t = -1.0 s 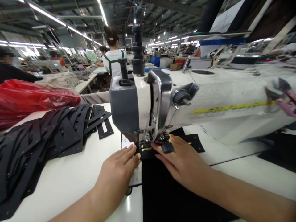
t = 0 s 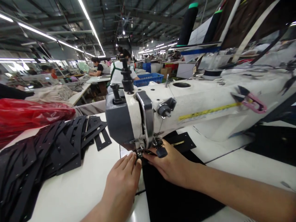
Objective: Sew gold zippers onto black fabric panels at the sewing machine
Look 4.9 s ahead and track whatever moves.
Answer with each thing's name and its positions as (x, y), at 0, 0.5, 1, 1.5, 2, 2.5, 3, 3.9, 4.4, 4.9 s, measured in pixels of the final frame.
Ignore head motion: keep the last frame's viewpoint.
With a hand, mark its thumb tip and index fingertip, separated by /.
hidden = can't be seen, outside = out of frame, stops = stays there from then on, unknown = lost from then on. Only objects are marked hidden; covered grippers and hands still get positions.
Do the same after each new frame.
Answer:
black fabric panel with framed gold zipper: (173, 191) (169, 183) (170, 182) (170, 180) (170, 180) (161, 177) (168, 198) (192, 187) (177, 182) (171, 182)
left hand: (135, 168)/(141, 162) (135, 162)/(140, 160) (136, 160)/(139, 161) (136, 160)/(139, 161) (136, 159)/(139, 160) (136, 182)/(142, 174) (156, 220)/(170, 211) (141, 177)/(147, 176) (140, 185)/(148, 179) (139, 181)/(145, 180)
right hand: (152, 160)/(147, 163) (151, 156)/(143, 157) (149, 157)/(143, 157) (149, 156)/(142, 155) (149, 154)/(146, 157) outside/(155, 211) (182, 189)/(175, 198) unknown

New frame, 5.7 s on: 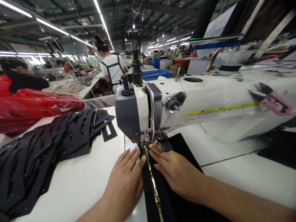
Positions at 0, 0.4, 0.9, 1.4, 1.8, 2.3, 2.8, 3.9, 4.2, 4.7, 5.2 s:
black fabric panel with framed gold zipper: (169, 191) (177, 196) (178, 190) (184, 171) (180, 164) (180, 159) (179, 174) (183, 159) (178, 150) (176, 144) (178, 145)
left hand: (137, 172)/(147, 158) (143, 170)/(149, 159) (140, 168)/(148, 157) (139, 171)/(149, 157) (143, 181)/(151, 173) (145, 175)/(152, 170) (144, 196)/(156, 181) (145, 192)/(154, 180) (142, 182)/(150, 173) (141, 163)/(150, 159) (143, 163)/(150, 160)
right hand: (157, 164)/(146, 154) (159, 163)/(148, 152) (159, 160)/(147, 152) (153, 178)/(149, 171) (160, 181)/(148, 165) (160, 176)/(148, 162) outside/(157, 215) (161, 183)/(152, 161) (159, 172)/(150, 154) (152, 153)/(144, 147) (150, 142)/(150, 146)

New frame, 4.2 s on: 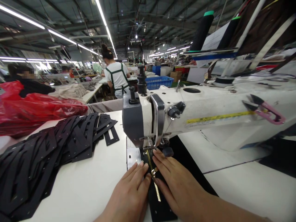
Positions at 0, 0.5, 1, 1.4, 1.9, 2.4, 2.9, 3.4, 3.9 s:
black fabric panel with framed gold zipper: (179, 155) (177, 150) (179, 151) (172, 151) (174, 158) (175, 149) (174, 150) (175, 147) (175, 145)
left hand: (145, 187)/(153, 178) (143, 168)/(152, 164) (145, 167)/(152, 165) (142, 178)/(150, 172) (147, 179)/(152, 176) (145, 166)/(150, 167) (140, 173)/(147, 169) (143, 162)/(147, 162) (143, 158)/(146, 160)
right hand: (161, 176)/(152, 159) (154, 157)/(147, 152) (152, 146)/(152, 151) (156, 174)/(151, 173) (161, 183)/(149, 176) (156, 169)/(145, 165) (159, 170)/(150, 163) (155, 157)/(148, 157) (154, 154)/(148, 156)

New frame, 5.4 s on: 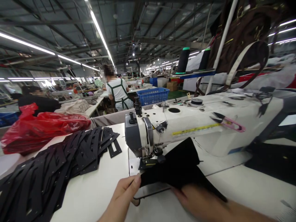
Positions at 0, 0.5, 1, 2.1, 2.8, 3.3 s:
black fabric panel with framed gold zipper: (178, 165) (172, 178) (172, 182) (176, 193) (171, 189) (170, 187)
left hand: (138, 177)/(150, 190) (180, 213)/(186, 208) (145, 178)/(148, 176) (146, 169)/(148, 169) (144, 166)/(146, 168) (143, 169)/(147, 170)

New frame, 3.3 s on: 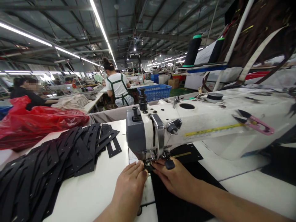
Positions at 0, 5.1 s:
left hand: (146, 174)/(150, 174) outside

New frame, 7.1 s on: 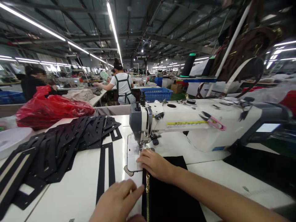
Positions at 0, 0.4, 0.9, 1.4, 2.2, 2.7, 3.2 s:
black fabric panel with gold zipper: (169, 191) (170, 183) (171, 180) (172, 178) (168, 183) (166, 185) (166, 181)
black slotted zipper frame strip: (106, 171) (106, 171) (106, 171) (106, 171) (106, 171) (106, 171) (119, 189)
left hand: outside/(146, 186) outside/(151, 169) (151, 216)/(150, 168) (161, 214)/(149, 161) (159, 213)/(148, 161) (124, 209)/(120, 156) (108, 204)/(120, 185)
right hand: (141, 164)/(138, 163) (170, 152)/(174, 155) (175, 143)/(172, 147) (173, 138)/(170, 145) (149, 186)/(146, 165) (153, 178)/(146, 161) (152, 173)/(144, 158)

